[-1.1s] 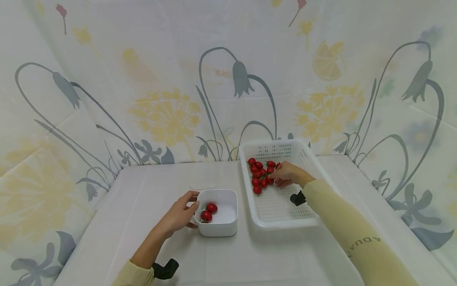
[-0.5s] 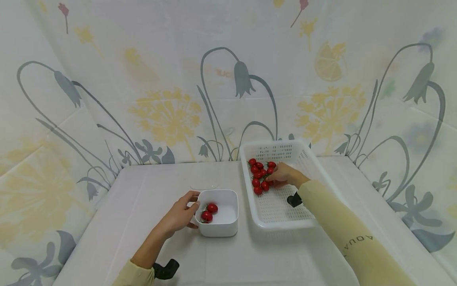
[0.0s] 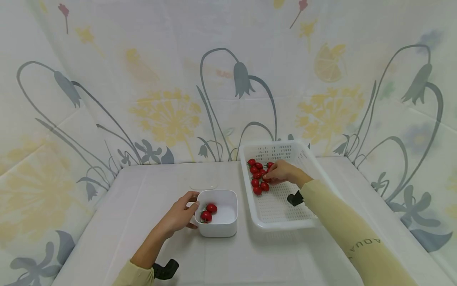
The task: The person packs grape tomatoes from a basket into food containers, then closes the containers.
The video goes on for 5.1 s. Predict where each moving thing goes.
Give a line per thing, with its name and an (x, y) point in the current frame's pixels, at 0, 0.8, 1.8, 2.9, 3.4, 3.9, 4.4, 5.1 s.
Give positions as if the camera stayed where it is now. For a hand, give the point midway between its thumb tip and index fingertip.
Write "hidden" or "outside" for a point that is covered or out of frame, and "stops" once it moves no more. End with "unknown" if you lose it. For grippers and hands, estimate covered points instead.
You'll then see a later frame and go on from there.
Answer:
red grape tomato: (268, 180) (264, 176) (253, 176) (229, 191) (219, 199) (214, 205) hidden hidden
right hand: (267, 178) (265, 173) (255, 176) (231, 190) (220, 200) (215, 207) (213, 207) (214, 210)

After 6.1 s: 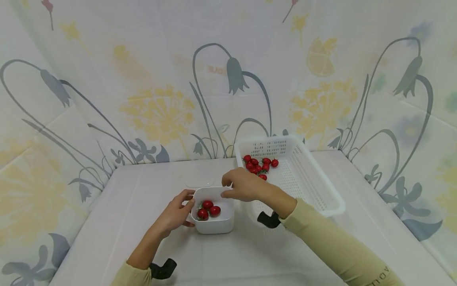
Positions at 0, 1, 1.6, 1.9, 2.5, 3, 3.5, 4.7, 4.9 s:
right hand: (225, 192) (253, 172) (263, 171) (264, 174) (263, 179) (265, 183) (263, 178) (260, 172) (258, 172)

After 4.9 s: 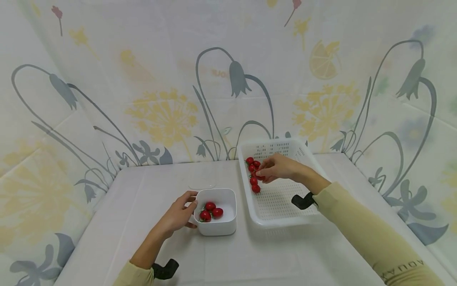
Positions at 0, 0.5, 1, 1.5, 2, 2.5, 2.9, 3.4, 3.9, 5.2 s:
red grape tomato: (260, 176) (249, 176) (235, 187) (222, 195) (213, 201) (210, 205) (208, 207) hidden hidden (225, 207)
right hand: (260, 174) (251, 176) (237, 186) (223, 195) (214, 201) (212, 204) (210, 207) (211, 210) (213, 209) (253, 176)

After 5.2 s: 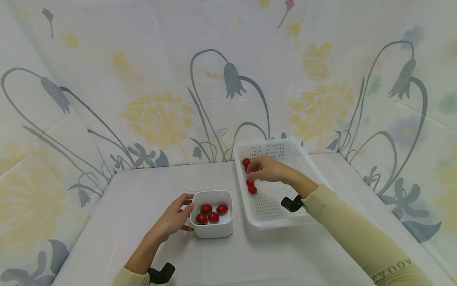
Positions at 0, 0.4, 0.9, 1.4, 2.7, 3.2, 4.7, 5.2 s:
red grape tomato: (250, 183) (250, 183) (250, 183) (250, 182) (249, 178) (248, 175) (239, 177) (232, 185)
right hand: (250, 177) (255, 175) (258, 180) (255, 182) (251, 177) (250, 174) (241, 177) (234, 184)

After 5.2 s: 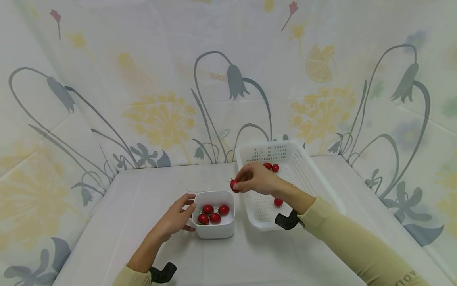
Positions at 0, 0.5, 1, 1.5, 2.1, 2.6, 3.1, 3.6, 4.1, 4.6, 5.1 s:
red grape tomato: (235, 186) (228, 193) (220, 197) (216, 203) (212, 207) (212, 208) (213, 207) stops
right hand: (237, 185) (230, 193) (222, 197) (218, 202) (212, 206) (214, 208) (217, 206) (219, 203) (236, 192) (267, 183) (279, 185)

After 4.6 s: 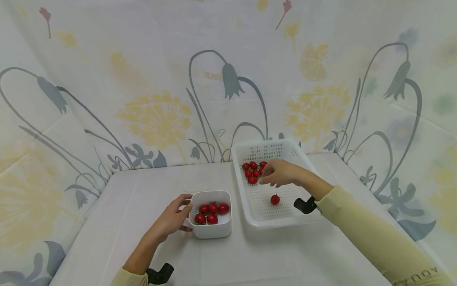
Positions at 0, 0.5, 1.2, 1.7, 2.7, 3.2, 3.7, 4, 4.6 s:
red grape tomato: (275, 199) (275, 199) (275, 200) (271, 199) (255, 182) (253, 181) (249, 180) (244, 180) (231, 185)
right hand: (263, 182) (275, 183) (275, 194) (269, 196) (256, 178) (253, 177) (250, 177) (246, 177) (234, 182)

